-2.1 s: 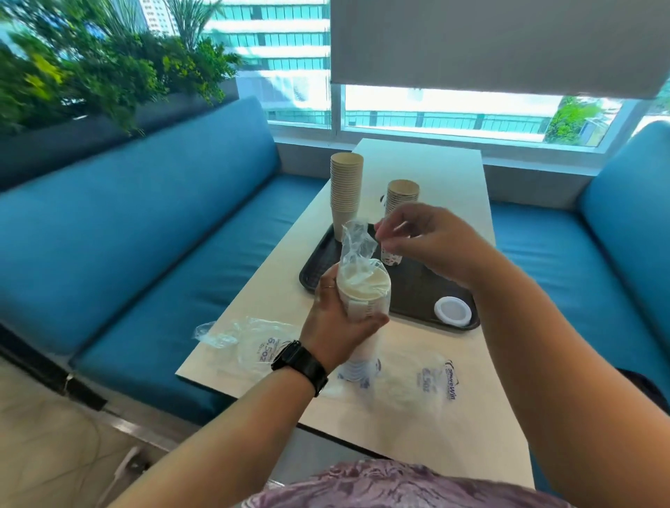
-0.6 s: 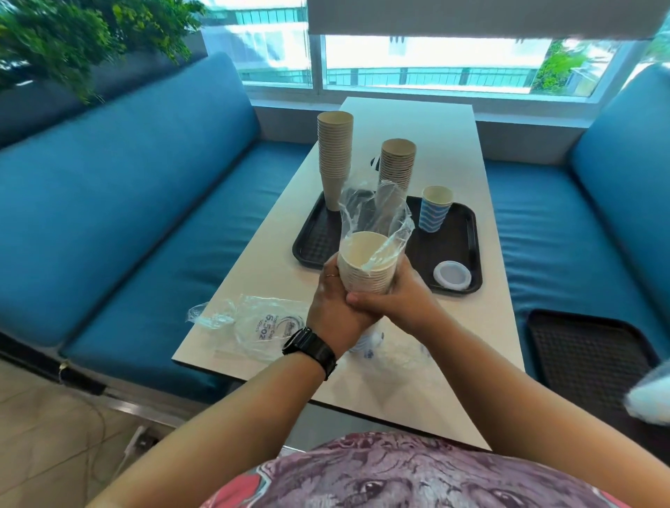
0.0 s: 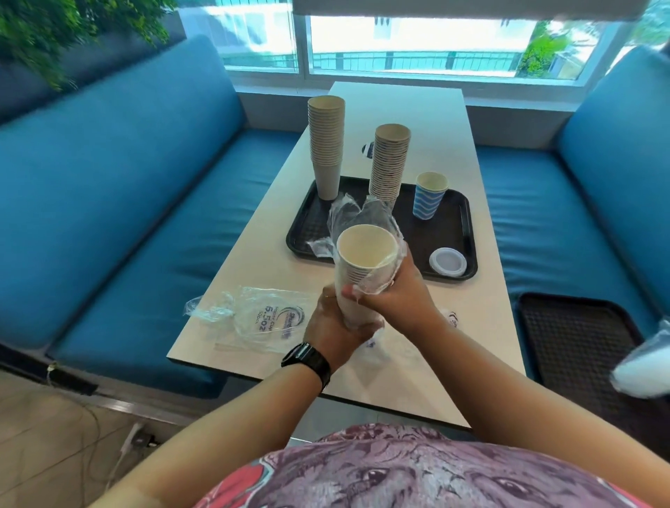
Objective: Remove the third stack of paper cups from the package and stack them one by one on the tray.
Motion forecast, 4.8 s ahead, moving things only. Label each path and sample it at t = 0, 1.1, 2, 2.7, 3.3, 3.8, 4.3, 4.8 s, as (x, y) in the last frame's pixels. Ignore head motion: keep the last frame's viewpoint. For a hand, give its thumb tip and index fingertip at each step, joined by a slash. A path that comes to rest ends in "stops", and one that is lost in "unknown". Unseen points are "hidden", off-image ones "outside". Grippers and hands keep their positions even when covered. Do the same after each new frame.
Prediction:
stack of blue zigzag paper cups in clear plastic sleeve: (364, 288) (369, 287) (369, 283) (374, 274) (347, 257) (356, 263) (374, 262) (381, 256)
blue zigzag paper cup: hidden hidden hidden hidden (361, 192) (370, 190) (417, 161) (445, 149)
left hand: (377, 326)/(342, 291) (388, 293)/(351, 248) (388, 332)/(345, 238) (400, 292)/(346, 213) (378, 248)/(339, 175) (383, 246)/(354, 189) (402, 241)/(369, 187) (405, 235)/(376, 185)
right hand: (341, 294)/(376, 239) (344, 319)/(372, 261) (349, 301)/(375, 251) (362, 269)/(385, 239) (373, 193)/(375, 163) (387, 197)/(380, 191) (444, 139)/(439, 136) (453, 137)/(453, 142)

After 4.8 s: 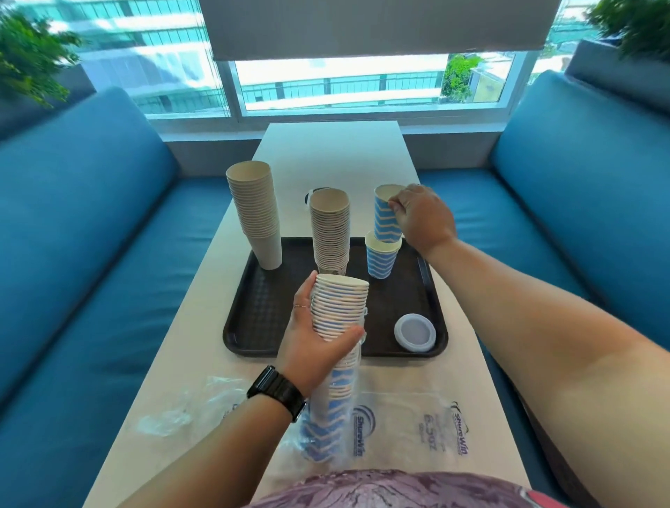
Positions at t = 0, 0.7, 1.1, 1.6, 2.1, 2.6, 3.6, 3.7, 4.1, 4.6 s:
blue zigzag paper cup: (388, 214) (379, 248) (376, 254) (376, 254) (376, 254) (376, 254) (376, 254) (376, 254) hidden hidden
blue zigzag paper cup: hidden hidden hidden (328, 306) (317, 309) (320, 303) (381, 215) (380, 226) (379, 245) (374, 253)
left hand: (359, 331)/(315, 273) (359, 329)/(315, 271) (358, 329)/(313, 269) (372, 373)/(301, 284) (356, 353)/(307, 286) (354, 345)/(312, 285) (351, 343)/(305, 280) stops
right hand: (395, 200)/(396, 202) (388, 240)/(381, 231) (333, 304)/(329, 283) (325, 319)/(334, 296) (342, 283)/(334, 291) (342, 279)/(342, 286) (386, 211)/(387, 211) (384, 222)/(386, 222) (394, 251)/(379, 242) (359, 256)/(353, 255)

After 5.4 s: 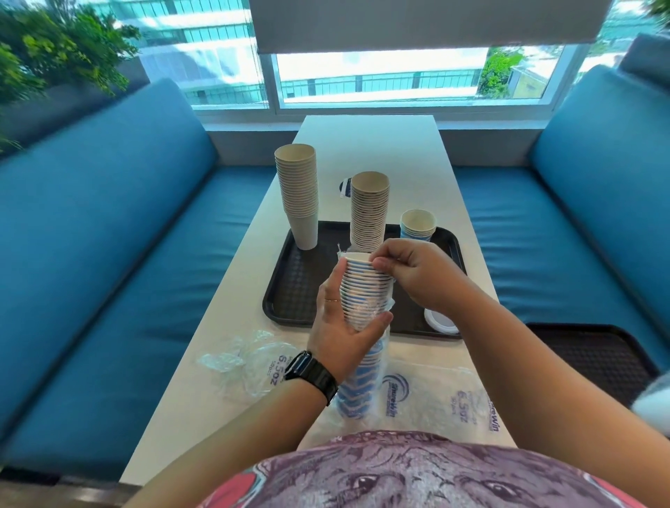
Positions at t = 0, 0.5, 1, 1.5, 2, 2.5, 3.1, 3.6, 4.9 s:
blue zigzag paper cup: (364, 260) (368, 254) (412, 195) (417, 209) (416, 227) (422, 221) stops
blue zigzag paper cup: hidden hidden hidden hidden hidden hidden (364, 263) (363, 262) (429, 190)
right hand: (373, 262)/(366, 264) (378, 242)/(375, 244) (431, 168)/(423, 169) (425, 203)/(424, 202) (422, 223)/(421, 220) (388, 239)/(382, 240) (371, 264)/(366, 264) (375, 256)/(371, 260) (417, 196)/(441, 161)

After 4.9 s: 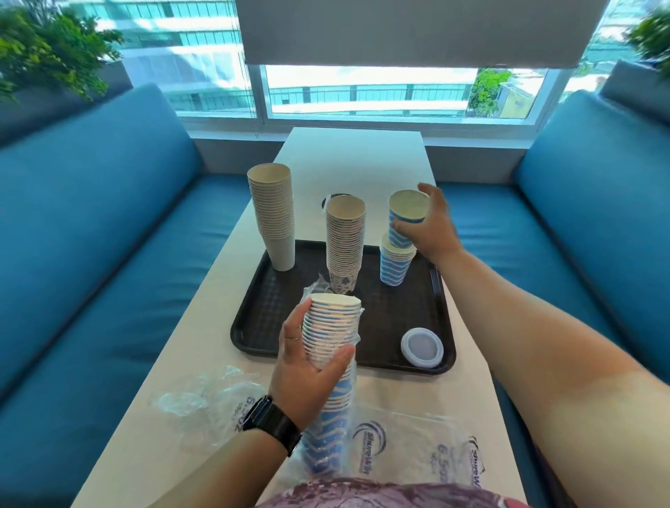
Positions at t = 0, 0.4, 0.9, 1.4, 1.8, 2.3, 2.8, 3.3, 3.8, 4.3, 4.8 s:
blue zigzag paper cup: (405, 218) (395, 241) (396, 249) (392, 255) (392, 255) (392, 255) (392, 255) (392, 255) (392, 255) (392, 255) hidden
blue zigzag paper cup: hidden hidden hidden hidden (328, 305) (329, 305) (327, 303) (329, 297) (340, 282) (406, 213) (396, 245)
right hand: (394, 223)/(419, 187) (386, 246)/(405, 215) (389, 242)/(410, 227) (359, 263)/(355, 261) (325, 310)/(324, 293) (325, 314)/(325, 292) (325, 291)/(326, 300) (333, 278)/(337, 287) (341, 274)/(342, 257) (396, 210)/(413, 186) (383, 240)/(405, 220)

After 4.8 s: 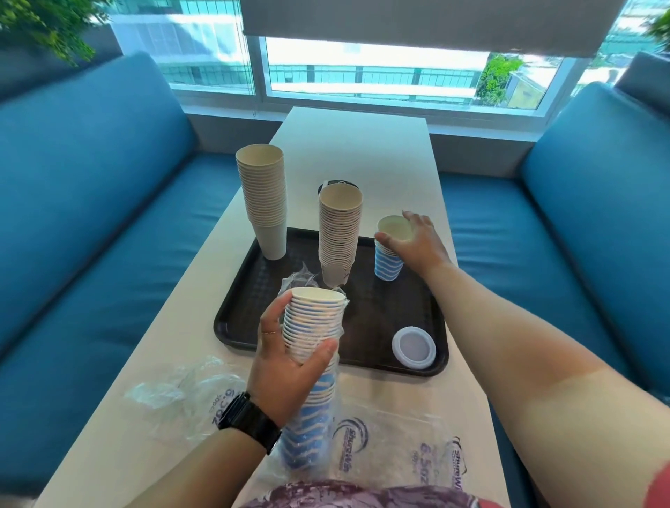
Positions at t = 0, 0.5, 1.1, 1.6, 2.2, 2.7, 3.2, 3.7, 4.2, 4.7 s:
blue zigzag paper cup: (393, 240) (393, 243) (389, 255) (389, 255) (389, 255) (389, 255) (389, 255) hidden hidden hidden
blue zigzag paper cup: hidden hidden (304, 315) (297, 320) (303, 306) (336, 265) (402, 213) (395, 237) (395, 241) (384, 262)
right hand: (379, 234)/(404, 212) (393, 236)/(412, 216) (316, 305)/(312, 301) (313, 303)/(312, 309) (311, 279)/(321, 265) (351, 241)/(355, 222) (391, 214)/(411, 184) (386, 232)/(408, 210) (391, 233)/(415, 212) (305, 291)/(305, 274)

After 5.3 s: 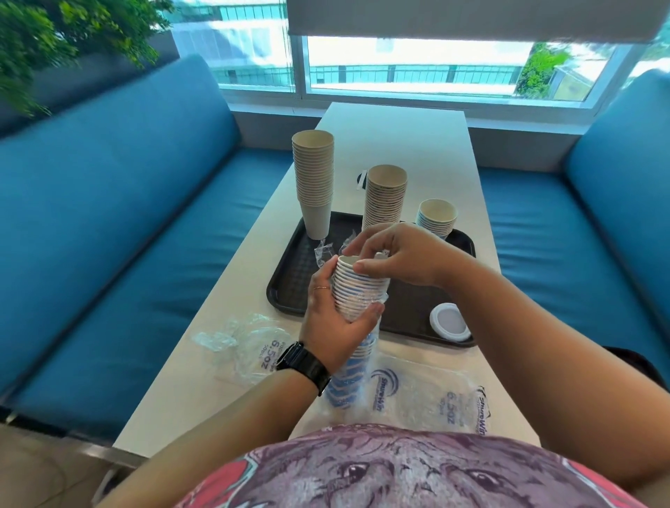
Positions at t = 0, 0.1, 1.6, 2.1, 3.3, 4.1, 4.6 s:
blue zigzag paper cup: (361, 264) (360, 264) (444, 184) (445, 194) (440, 214) stops
right hand: (351, 267)/(356, 273) (349, 264)/(355, 272) (432, 179)/(463, 153) (433, 194)/(465, 170) (360, 240)/(357, 239) (362, 245)/(363, 252) (361, 247)/(362, 253)

